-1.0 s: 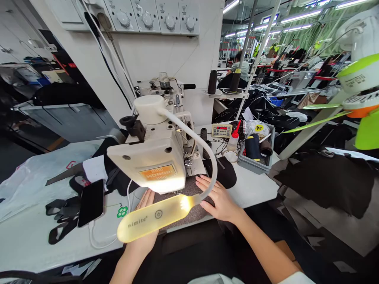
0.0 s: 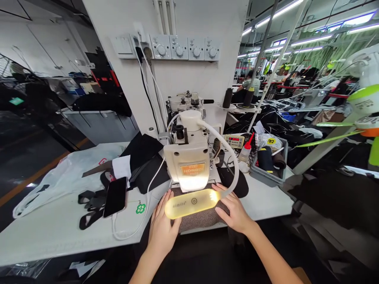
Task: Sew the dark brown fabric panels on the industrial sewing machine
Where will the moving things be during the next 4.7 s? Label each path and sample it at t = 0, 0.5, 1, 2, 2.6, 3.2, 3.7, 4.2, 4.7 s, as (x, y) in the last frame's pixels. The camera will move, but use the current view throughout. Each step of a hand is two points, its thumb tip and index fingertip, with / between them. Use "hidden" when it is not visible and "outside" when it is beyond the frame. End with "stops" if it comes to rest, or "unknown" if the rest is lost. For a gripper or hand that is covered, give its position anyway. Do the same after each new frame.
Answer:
dark brown fabric panel: (198, 222) (199, 222) (198, 223) (199, 220) (198, 227) (195, 230) (187, 215) stops
left hand: (177, 211)/(173, 192) (177, 212)/(173, 193) (177, 211)/(172, 192) (180, 208)/(184, 190) (177, 211)/(183, 193) (176, 208)/(178, 187) (173, 207)/(175, 188) stops
right hand: (217, 207)/(211, 191) (217, 208)/(212, 191) (217, 206)/(211, 189) (217, 208)/(213, 191) (218, 209)/(214, 190) (208, 209)/(203, 189) (214, 206)/(206, 189) (206, 206)/(207, 192) (207, 204)/(208, 193)

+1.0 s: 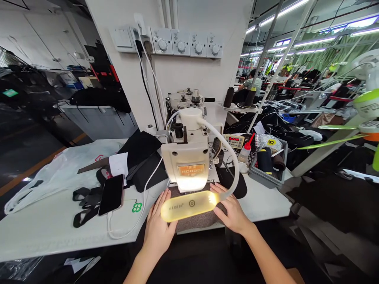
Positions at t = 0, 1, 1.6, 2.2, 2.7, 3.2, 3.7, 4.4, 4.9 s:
dark brown fabric panel: (195, 224) (196, 221) (196, 228) (192, 231) (185, 215) (185, 213) (186, 213) (186, 213) (198, 217)
left hand: (174, 211)/(170, 192) (177, 208)/(182, 190) (174, 211)/(181, 193) (173, 208)/(176, 187) (170, 207)/(173, 187) (169, 206)/(171, 186) (169, 206)/(171, 186) (171, 204)/(176, 187) unknown
right hand: (215, 207)/(210, 190) (215, 209)/(211, 192) (216, 210)/(212, 191) (206, 210)/(202, 190) (212, 207)/(204, 190) (204, 207)/(205, 193) (205, 205)/(207, 194) (206, 206)/(202, 189) (208, 206)/(208, 188)

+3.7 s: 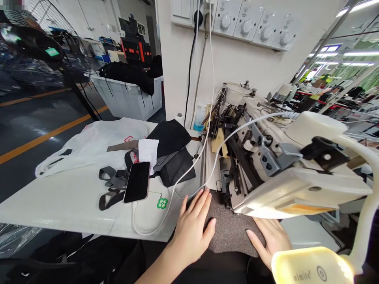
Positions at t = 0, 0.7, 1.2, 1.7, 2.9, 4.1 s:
dark brown fabric panel: (229, 233) (231, 234) (246, 244) (251, 247) (242, 247) (244, 253)
right hand: (249, 229)/(248, 213) (253, 231)/(250, 209) (258, 233)/(255, 209) (259, 233)/(255, 206) (260, 230)/(254, 207) (261, 239)/(258, 212)

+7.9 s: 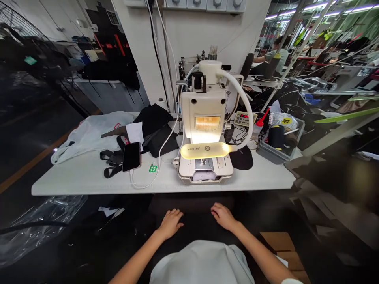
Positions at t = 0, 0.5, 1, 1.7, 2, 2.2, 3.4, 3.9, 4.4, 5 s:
dark brown fabric panel: (197, 221) (199, 231) (271, 222) hidden hidden hidden hidden hidden hidden hidden
dark brown fabric panel: hidden hidden hidden (196, 226) (192, 229) (193, 228) (194, 189) (200, 183) (209, 180) (207, 173)
left hand: (181, 221)/(182, 219) (188, 243)/(189, 240) (175, 225)/(177, 226) (183, 222)/(184, 223) (180, 227)/(181, 231) (175, 222)/(174, 226) (169, 167)/(158, 174) (178, 154)/(178, 154) unknown
right hand: (214, 211)/(211, 211) (213, 241)/(205, 235) (349, 206)/(347, 196) (210, 216)/(205, 213) (204, 221)/(202, 218) (214, 218)/(215, 220) (222, 162)/(225, 163) (216, 150)/(218, 153) (223, 168)/(220, 153) (223, 169)/(220, 154)

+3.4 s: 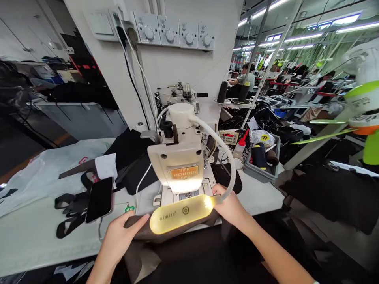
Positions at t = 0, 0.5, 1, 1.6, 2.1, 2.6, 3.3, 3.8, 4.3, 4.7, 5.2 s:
dark brown fabric panel: (181, 235) (188, 221) (197, 218) (195, 207) (194, 208) (190, 219) (190, 215) stops
dark brown fabric panel: hidden hidden hidden hidden hidden hidden (189, 281) outside (269, 251) (214, 267) (194, 277)
left hand: (147, 213)/(132, 225) (158, 192)/(159, 191) unknown
right hand: (210, 195)/(213, 196) (202, 181)/(205, 183) (211, 203)/(207, 185) (212, 204)/(207, 185) (212, 204)/(207, 185) (212, 201)/(207, 185) outside/(198, 273) (217, 275)/(211, 270) (346, 215)/(338, 203) (265, 220)/(276, 207) (260, 221)/(257, 218)

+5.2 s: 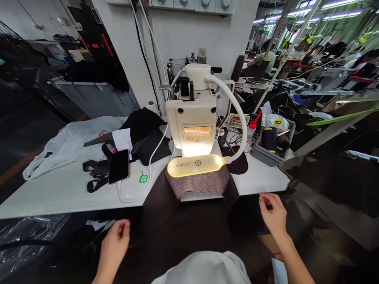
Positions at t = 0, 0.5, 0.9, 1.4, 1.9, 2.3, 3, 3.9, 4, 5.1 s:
dark brown fabric panel: (198, 186) (199, 190) (201, 189) (192, 196) (193, 181) (197, 182) (198, 182) (197, 190) stops
left hand: (128, 224)/(129, 224) (177, 179)/(177, 163) (178, 177)/(181, 161) (165, 176)/(168, 161) (180, 176)/(178, 158) (177, 174)/(175, 157) (178, 174)/(175, 156) (179, 174)/(182, 162) stops
right hand: (263, 197)/(260, 195) (222, 180)/(220, 165) (224, 177)/(220, 163) (208, 181)/(202, 165) (218, 177)/(215, 160) (215, 178)/(214, 162) (214, 177)/(212, 162) (213, 175)/(210, 161) stops

